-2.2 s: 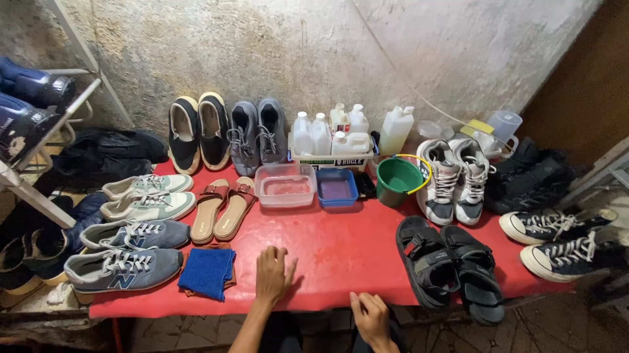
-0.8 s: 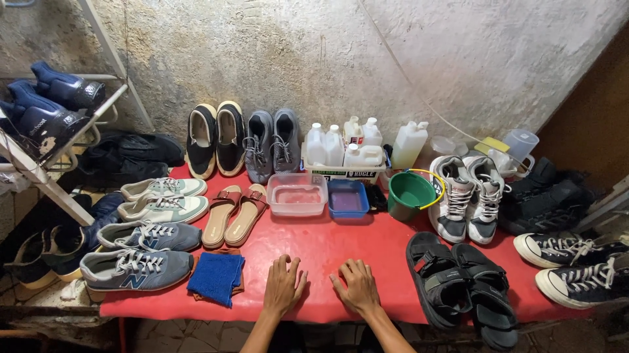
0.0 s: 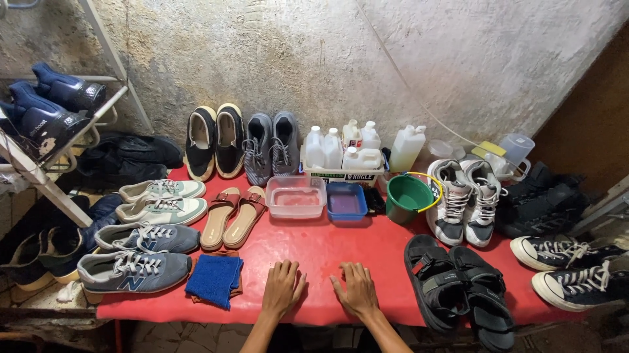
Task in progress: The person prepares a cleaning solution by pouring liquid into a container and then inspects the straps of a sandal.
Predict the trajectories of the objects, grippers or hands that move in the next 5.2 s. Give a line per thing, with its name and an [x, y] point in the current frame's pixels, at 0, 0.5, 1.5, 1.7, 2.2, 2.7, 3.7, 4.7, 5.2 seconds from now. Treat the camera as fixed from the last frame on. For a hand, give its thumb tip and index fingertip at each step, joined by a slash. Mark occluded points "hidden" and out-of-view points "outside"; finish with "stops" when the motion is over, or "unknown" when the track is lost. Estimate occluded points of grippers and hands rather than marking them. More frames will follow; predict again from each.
black strap sandal: [433, 282] [433, 282] [438, 285] [438, 289] [366, 288] [321, 282] [336, 288] [342, 275] [344, 270]
black strap sandal: [483, 295] [483, 295] [477, 280] [479, 284] [401, 266] [327, 248] [347, 253] [306, 269] [308, 266]
left hand: [304, 276]/[298, 265] [305, 276]/[296, 271] [302, 278]/[296, 271] [302, 277]/[295, 271] [319, 287]/[310, 265] [324, 298]/[307, 262] [325, 245]/[322, 233] [304, 281]/[285, 271] [309, 263]/[297, 259]
right hand: [332, 276]/[340, 266] [436, 270]/[450, 263] [473, 293]/[480, 282] [480, 299]/[484, 281] [418, 287]/[408, 264] [356, 264]/[348, 243] [358, 315]/[376, 306] [353, 277]/[357, 262] [334, 277]/[349, 268]

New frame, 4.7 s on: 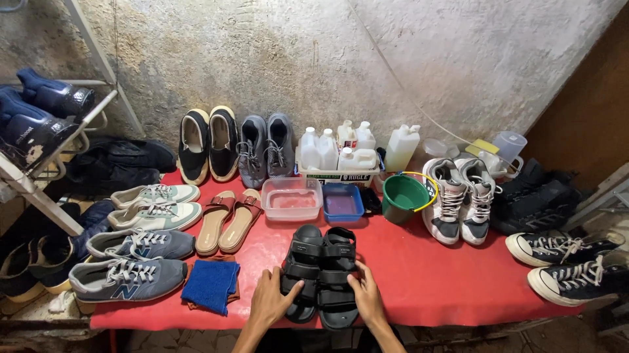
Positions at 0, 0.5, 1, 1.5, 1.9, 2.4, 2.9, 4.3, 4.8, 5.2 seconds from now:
black strap sandal: [338, 277] [340, 274] [347, 265] [342, 264] [344, 249] stops
black strap sandal: [302, 272] [305, 268] [303, 267] [309, 265] [309, 260] [309, 243] stops
left hand: [301, 284]/[281, 274] [305, 265]/[293, 262] [294, 263]/[287, 260] [309, 264]/[297, 263] [311, 269]/[299, 266] [367, 228]/[364, 221] [405, 220]/[406, 210] [429, 206]/[420, 208] [415, 188]/[412, 195] [404, 169]/[404, 181]
right hand: [349, 278]/[353, 262] [331, 278]/[345, 268] [352, 265]/[363, 252] [347, 267]/[350, 257] [425, 217]/[425, 212] [423, 204]/[421, 206] [420, 206]/[423, 209] [424, 211]/[417, 220] [426, 206]/[419, 214] [417, 190]/[411, 198]

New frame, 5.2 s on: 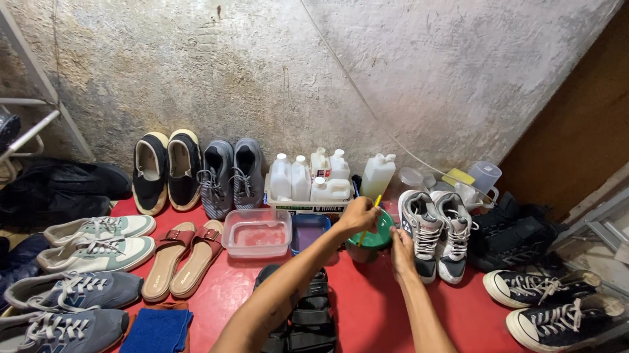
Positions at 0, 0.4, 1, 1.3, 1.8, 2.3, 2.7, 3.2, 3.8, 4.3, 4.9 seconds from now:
green bucket with yellow handle: [370, 235] [355, 230] [347, 227] [343, 225] stops
left hand: [379, 209]/[378, 222] [363, 197]/[366, 211] [352, 191]/[355, 207] [349, 190]/[353, 207] [350, 189]/[352, 205] [350, 190]/[352, 206] [350, 189]/[352, 206] [349, 188]/[350, 204] [347, 188]/[347, 202] stops
right hand: [393, 227]/[387, 235] [376, 220]/[371, 229] [369, 213]/[367, 222] [366, 211]/[365, 220] [363, 209]/[364, 218] stops

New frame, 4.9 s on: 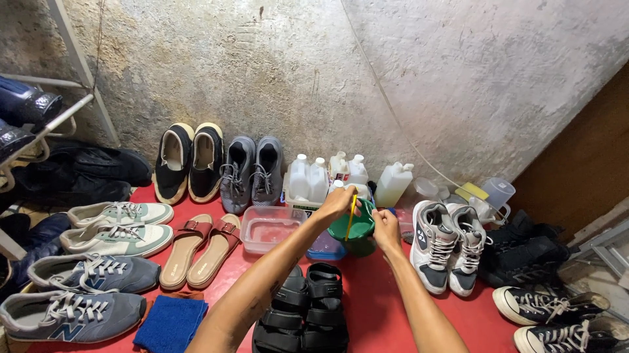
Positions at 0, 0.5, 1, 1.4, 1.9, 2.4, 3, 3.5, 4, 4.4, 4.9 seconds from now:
green bucket with yellow handle: [354, 227] [352, 228] [353, 231] [361, 229] [385, 236] [399, 247] [395, 240] stops
left hand: [361, 192]/[360, 207] [362, 192]/[361, 205] [351, 198]/[351, 208] [367, 192]/[368, 201] [401, 203]/[398, 220] [401, 227]/[407, 229] [391, 249]/[403, 248] [284, 233]/[285, 225] [237, 230]/[233, 225] [236, 232]/[236, 228] [233, 211]/[232, 208]
right hand: [374, 212]/[373, 222] [374, 214]/[373, 223] [372, 215]/[373, 224] [388, 216]/[384, 224] [407, 237]/[401, 242] [406, 253]/[402, 258] [399, 258]/[395, 257] [353, 270]/[350, 268] [301, 236]/[303, 237] [301, 237]/[302, 240] [299, 241]/[299, 244]

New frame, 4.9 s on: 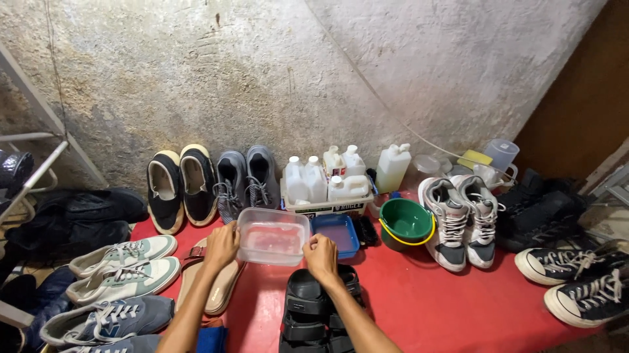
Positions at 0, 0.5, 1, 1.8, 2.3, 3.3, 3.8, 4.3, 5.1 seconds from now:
clear plastic container: [273, 237] [284, 228] [292, 221] stops
left hand: [238, 229]/[237, 226] [247, 213]/[245, 215] [260, 201]/[259, 202] stops
right hand: [308, 245]/[309, 248] [313, 243]/[313, 248] [317, 240]/[317, 243] stops

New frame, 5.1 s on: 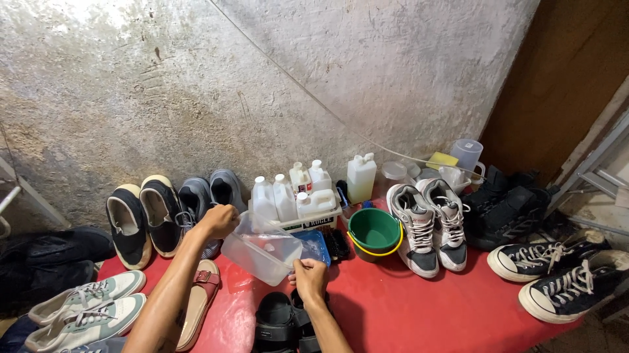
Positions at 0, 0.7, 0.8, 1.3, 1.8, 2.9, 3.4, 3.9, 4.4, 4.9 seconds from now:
clear plastic container: [261, 249] [265, 256] [263, 259] [246, 269] stops
left hand: [234, 224]/[230, 227] [230, 243]/[227, 247] [227, 245]/[226, 248] [207, 267]/[209, 265] [217, 279]/[216, 273] outside/[325, 304] unknown
right hand: [295, 263]/[292, 269] [300, 262]/[299, 265] [298, 263]/[298, 266] [287, 261]/[284, 264] [283, 266]/[284, 266] outside/[338, 328] outside/[344, 333] outside [283, 347]/[283, 321] [286, 346]/[294, 321]

